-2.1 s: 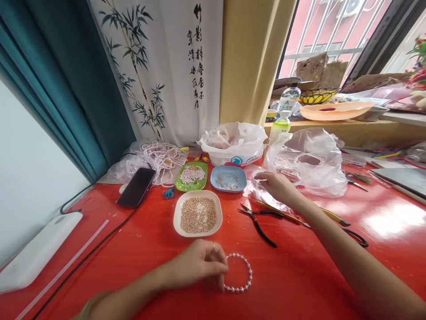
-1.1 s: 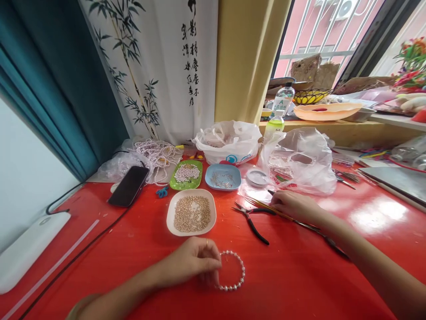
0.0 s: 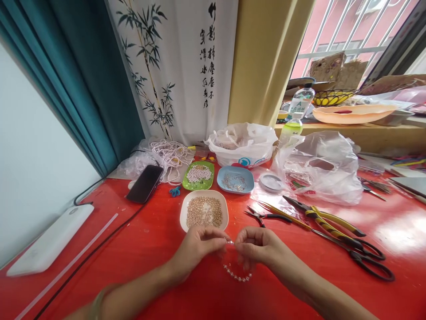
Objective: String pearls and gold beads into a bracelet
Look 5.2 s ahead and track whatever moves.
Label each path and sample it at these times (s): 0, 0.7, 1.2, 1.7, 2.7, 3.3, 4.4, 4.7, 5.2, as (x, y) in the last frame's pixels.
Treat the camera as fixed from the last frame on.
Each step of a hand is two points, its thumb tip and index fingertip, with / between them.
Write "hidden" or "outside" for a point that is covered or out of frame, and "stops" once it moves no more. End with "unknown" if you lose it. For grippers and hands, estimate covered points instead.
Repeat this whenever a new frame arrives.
left hand: (227, 241)/(230, 242) (223, 237)/(226, 240) (224, 237)/(225, 241) (223, 238)/(223, 241) (226, 241)/(228, 246) (223, 233)/(228, 239) (223, 232)/(228, 237) (222, 232)/(229, 237) (224, 236)/(231, 236)

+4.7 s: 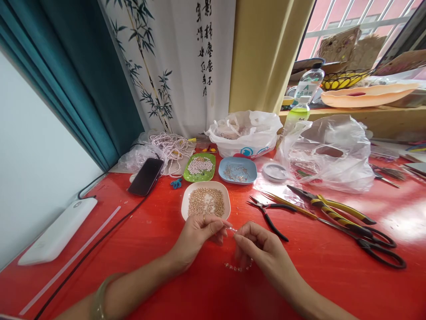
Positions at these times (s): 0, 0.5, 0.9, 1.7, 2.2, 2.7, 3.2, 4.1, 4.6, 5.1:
pearl and gold bead bracelet: (238, 252) (238, 252) (239, 252) (242, 259) (238, 224) (243, 226) (245, 221) (246, 225) stops
left hand: (224, 222)/(231, 226) (226, 225)/(233, 225) (227, 230)/(238, 226) (232, 227)/(235, 222) (228, 185)/(230, 184) (212, 184)/(212, 186) (211, 194)/(213, 195) (223, 188)/(222, 188) stops
right hand: (233, 233)/(239, 245) (233, 233)/(236, 244) (235, 232)/(235, 242) (232, 240)/(226, 247) (230, 188)/(223, 188) (239, 194)/(238, 201) (240, 194)/(236, 200) (241, 199)/(239, 205) stops

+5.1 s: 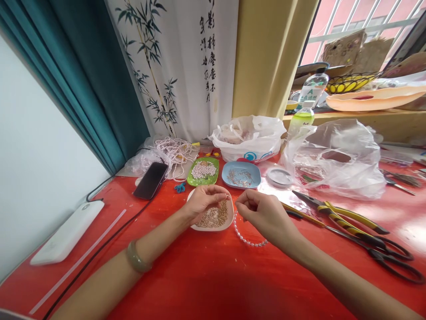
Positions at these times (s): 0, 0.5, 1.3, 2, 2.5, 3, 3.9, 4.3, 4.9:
pearl and gold bead bracelet: (249, 232) (249, 234) (246, 233) (246, 233) (245, 232) (240, 235) (236, 231) (233, 238) (231, 246)
left hand: (228, 195)/(227, 195) (229, 195)/(227, 195) (229, 196)/(227, 194) (227, 196)/(227, 194) (230, 198)/(228, 195) (234, 201)/(232, 201) (239, 211)/(240, 211) (242, 222)/(240, 224) (241, 231)/(238, 230)
right hand: (243, 206)/(241, 212) (242, 208)/(241, 214) (240, 208)/(239, 214) (242, 206)/(241, 212) (238, 206)/(238, 213) (236, 193)/(234, 197) (234, 200)/(236, 212) (240, 192)/(250, 217) (251, 188)/(257, 218)

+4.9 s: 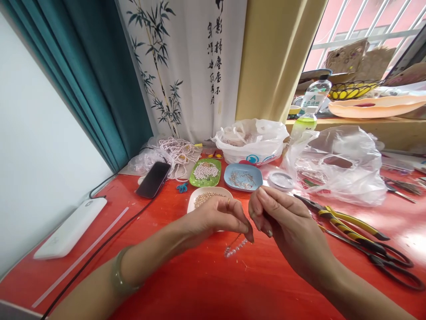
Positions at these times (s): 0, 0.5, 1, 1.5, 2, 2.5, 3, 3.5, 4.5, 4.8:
pearl and gold bead bracelet: (236, 245) (238, 251) (239, 233) (240, 227) (235, 232) (225, 229) (223, 232) (228, 237) (204, 233) (211, 254)
left hand: (246, 231)/(243, 230) (251, 243)/(242, 231) (252, 227)/(248, 223) (246, 214)/(245, 215) (243, 217)/(241, 208) (236, 206)/(233, 201) (240, 210)/(235, 208) (238, 210)/(233, 208) (234, 211)/(234, 214) (248, 234)/(244, 236)
right hand: (257, 190)/(262, 219) (278, 175)/(282, 198) (251, 186)/(246, 205) (241, 201)/(231, 209) (246, 197)/(233, 197) (261, 228)/(244, 221) (245, 213)/(240, 220) (254, 220)/(253, 227) (251, 196)/(250, 203) (258, 179)/(255, 183)

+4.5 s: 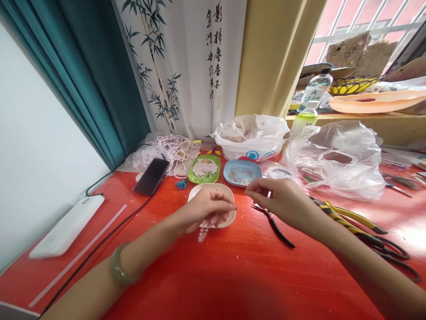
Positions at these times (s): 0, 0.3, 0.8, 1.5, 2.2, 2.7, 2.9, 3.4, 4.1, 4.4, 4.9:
pearl and gold bead bracelet: (205, 230) (212, 251) (212, 258) (215, 250) (217, 243) stops
left hand: (235, 208)/(235, 210) (249, 230)/(245, 233) (250, 241)/(252, 245) (249, 241)/(249, 241) (207, 184)/(209, 184) (198, 172)/(202, 174) (207, 174)/(208, 173) (216, 167)/(215, 165) (231, 179)/(228, 177) stops
right hand: (253, 192)/(251, 199) (259, 175)/(256, 179) (257, 174)/(257, 179) (253, 174)/(251, 177) (243, 178)/(246, 181) (241, 175)/(242, 176) (243, 171)/(245, 172) (241, 170)/(242, 170) (242, 177)/(241, 178) (241, 178)/(239, 181) (238, 180)/(235, 184)

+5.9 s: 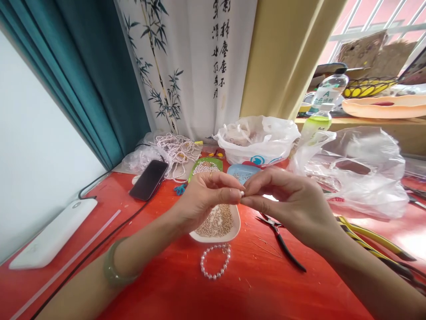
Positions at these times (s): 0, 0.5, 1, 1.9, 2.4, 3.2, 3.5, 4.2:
pearl and gold bead bracelet: (216, 260) (216, 260) (216, 260) (254, 260) (250, 295) stops
clear plastic bag of bracelets: (351, 172) (351, 172) (351, 172) (351, 172) (351, 175) (377, 193) (378, 186) (425, 191)
left hand: (244, 197)/(238, 191) (244, 189)/(247, 189) (237, 235)/(239, 240) (237, 262)/(236, 262) (261, 255)/(257, 255) (355, 171)/(357, 171) (395, 189)/(399, 170) (241, 236)/(244, 241)
right hand: (240, 198)/(249, 200) (255, 193)/(239, 190) (268, 234)/(256, 237) (266, 243)/(259, 244) (360, 200)/(359, 196) outside outside (290, 240)/(283, 244)

